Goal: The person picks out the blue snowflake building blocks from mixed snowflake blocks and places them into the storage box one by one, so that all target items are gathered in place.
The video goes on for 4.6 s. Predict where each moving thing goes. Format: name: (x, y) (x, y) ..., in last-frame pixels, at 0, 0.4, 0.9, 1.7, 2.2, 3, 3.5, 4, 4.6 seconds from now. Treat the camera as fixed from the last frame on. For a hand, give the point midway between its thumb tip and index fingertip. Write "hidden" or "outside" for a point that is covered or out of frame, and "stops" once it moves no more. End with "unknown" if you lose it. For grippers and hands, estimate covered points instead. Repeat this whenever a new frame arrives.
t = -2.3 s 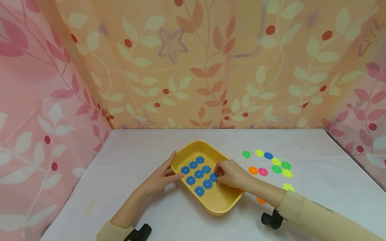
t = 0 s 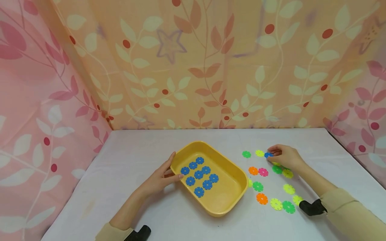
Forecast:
blue snowflake block: (268, 155) (268, 156) (268, 156) (263, 156) (261, 157) (261, 158) (259, 154) (229, 163) (222, 165)
right hand: (268, 156) (267, 156) (268, 157) (266, 157) (264, 158) (264, 159) (262, 157) (233, 165) (226, 167)

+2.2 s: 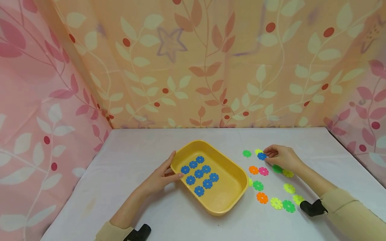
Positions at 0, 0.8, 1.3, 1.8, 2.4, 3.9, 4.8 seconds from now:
blue snowflake block: (262, 156) (262, 157) (260, 154) (229, 162) (222, 165) (212, 200) (212, 202)
right hand: (264, 157) (264, 158) (262, 156) (233, 164) (226, 166) (214, 200) (213, 197)

